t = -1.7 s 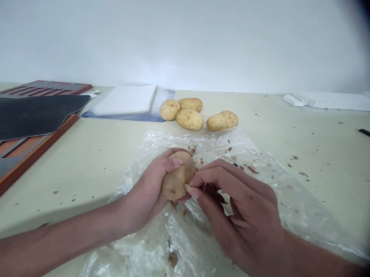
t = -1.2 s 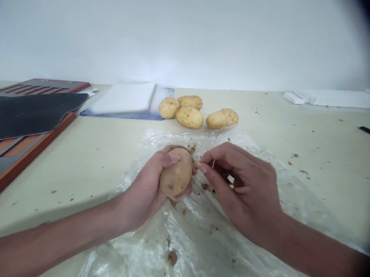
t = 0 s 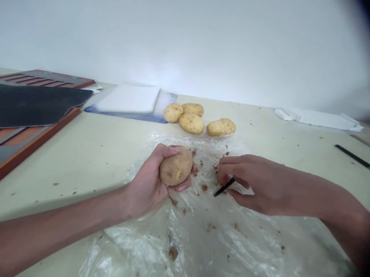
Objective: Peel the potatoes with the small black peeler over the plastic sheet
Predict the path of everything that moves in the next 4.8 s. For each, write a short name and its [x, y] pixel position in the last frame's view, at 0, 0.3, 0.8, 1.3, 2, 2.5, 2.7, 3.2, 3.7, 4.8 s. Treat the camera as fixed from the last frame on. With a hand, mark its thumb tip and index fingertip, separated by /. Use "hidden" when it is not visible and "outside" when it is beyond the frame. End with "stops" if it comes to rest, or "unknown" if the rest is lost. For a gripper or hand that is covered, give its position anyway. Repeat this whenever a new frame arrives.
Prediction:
brown-skinned potato: [176, 166] [175, 165] [173, 163] [174, 172] [176, 188] [179, 184] [169, 154] [158, 132] [172, 163] [177, 171]
small black peeler: [224, 187] [229, 180] [241, 136] [238, 142] [225, 154] [243, 145] [244, 139] [301, 107] [285, 171] [329, 137]
right hand: [236, 191]/[230, 192] [232, 180]/[232, 184] [249, 123]/[247, 128] [240, 131]/[230, 138] [221, 153]/[209, 145] [242, 137]/[225, 141] [248, 129]/[227, 135] [323, 92]/[278, 110] [301, 159]/[277, 162] outside/[305, 125]

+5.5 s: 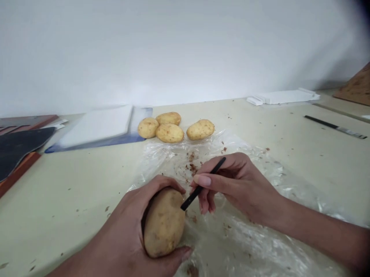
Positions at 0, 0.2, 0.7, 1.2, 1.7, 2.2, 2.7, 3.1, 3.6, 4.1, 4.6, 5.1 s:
brown-skinned potato: [165, 222] [165, 228] [162, 217] [163, 219] [159, 214] [161, 213] [163, 216] [164, 217] [166, 218] stops
small black peeler: [203, 184] [200, 193] [204, 192] [214, 197] [171, 220] [178, 210] [197, 176] [191, 177] [188, 207] [191, 179] [185, 206] [194, 213]
left hand: [187, 247]/[179, 187] [184, 244]/[186, 192] [179, 243]/[182, 185] [178, 241]/[187, 185] [173, 245]/[184, 201] [177, 241]/[181, 200] [176, 235]/[180, 192] [176, 234]/[178, 196] [172, 237]/[178, 193] [172, 238]/[176, 197] stops
right hand: [197, 187]/[196, 188] [192, 201]/[191, 199] [197, 195]/[189, 199] [197, 217]/[201, 211] [148, 235]/[144, 237] [170, 212]/[163, 224] [191, 183]/[182, 187] [186, 183]/[180, 193] [184, 197]/[173, 210] [182, 192]/[172, 203] [182, 203]/[172, 221] [183, 195]/[176, 215]

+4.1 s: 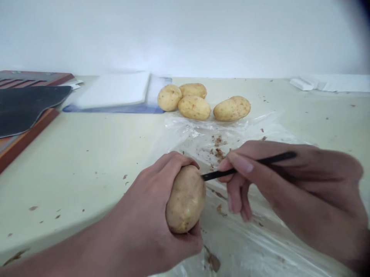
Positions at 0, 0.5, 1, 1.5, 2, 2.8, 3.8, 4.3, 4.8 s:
small black peeler: [249, 165] [234, 200] [250, 211] [250, 186] [247, 170] hidden [245, 173] hidden [259, 178]
left hand: [192, 220]/[198, 180] [194, 223]/[198, 181] [192, 221]/[198, 181] [190, 220]/[197, 184] [192, 218]/[198, 184] [189, 220]/[201, 187] [189, 220]/[199, 189] [188, 222]/[200, 186] [190, 221]/[201, 179]
right hand: [228, 180]/[216, 192] [225, 193]/[216, 215] [227, 183]/[221, 208] [227, 175]/[219, 198] [226, 183]/[217, 201] unknown

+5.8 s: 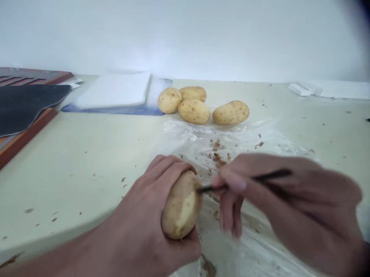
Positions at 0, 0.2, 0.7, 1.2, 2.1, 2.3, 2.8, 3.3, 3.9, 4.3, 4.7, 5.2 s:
brown-skinned potato: [182, 205] [183, 206] [180, 203] [177, 203] [178, 201] [180, 201] [181, 205] [182, 205] [182, 203] [181, 206] [183, 205] [190, 208]
small black peeler: [244, 181] [240, 228] [244, 225] [240, 215] [240, 161] [235, 184] [238, 209] [254, 217] [236, 185] [251, 183] [237, 206] [236, 234]
left hand: [186, 226]/[197, 187] [188, 227]/[198, 187] [185, 223]/[194, 191] [182, 223]/[195, 191] [181, 224]/[195, 189] [184, 225]/[196, 189] [184, 226]/[196, 192] [183, 225]/[197, 193] [184, 225]/[197, 192] [184, 226]/[198, 190] [188, 227]/[200, 189] [198, 230]/[203, 193]

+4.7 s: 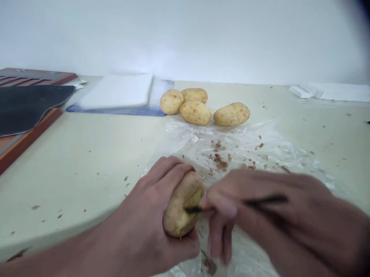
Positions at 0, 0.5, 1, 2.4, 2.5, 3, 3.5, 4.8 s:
brown-skinned potato: [184, 204] [191, 207] [190, 208] [185, 205] [185, 205] [184, 207] [187, 210] [175, 203]
small black peeler: [236, 204] [236, 230] [244, 225] [239, 190] [249, 169] [270, 174] [250, 174] [226, 223]
left hand: [189, 225]/[201, 189] [198, 228]/[203, 193] [197, 227]/[203, 191] [191, 223]/[201, 187] [191, 223]/[200, 189] [184, 228]/[203, 169] [188, 256]/[206, 184] [183, 234]/[200, 184]
right hand: [204, 198]/[207, 232] [207, 203]/[217, 254] [215, 187]/[220, 238] [217, 188]/[222, 231] [224, 181]/[222, 209] [266, 168]/[245, 180] [249, 161]/[235, 185] [199, 232]/[192, 248]

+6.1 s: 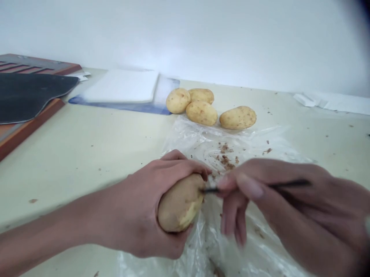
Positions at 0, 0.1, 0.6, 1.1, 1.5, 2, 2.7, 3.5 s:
small black peeler: [256, 186] [258, 226] [258, 179] [251, 193] [268, 204] [263, 171] [234, 197] [200, 229]
left hand: [184, 232]/[212, 179] [184, 234]/[212, 182] [183, 233]/[213, 182] [180, 237]/[214, 181] [175, 239]/[210, 173] [178, 238]/[207, 176] [183, 244]/[209, 174] [186, 248]/[212, 177]
right hand: [232, 184]/[214, 196] [228, 196]/[210, 219] [226, 198]/[216, 212] [226, 199]/[224, 226] [231, 195]/[218, 206] [237, 186]/[228, 213] unknown

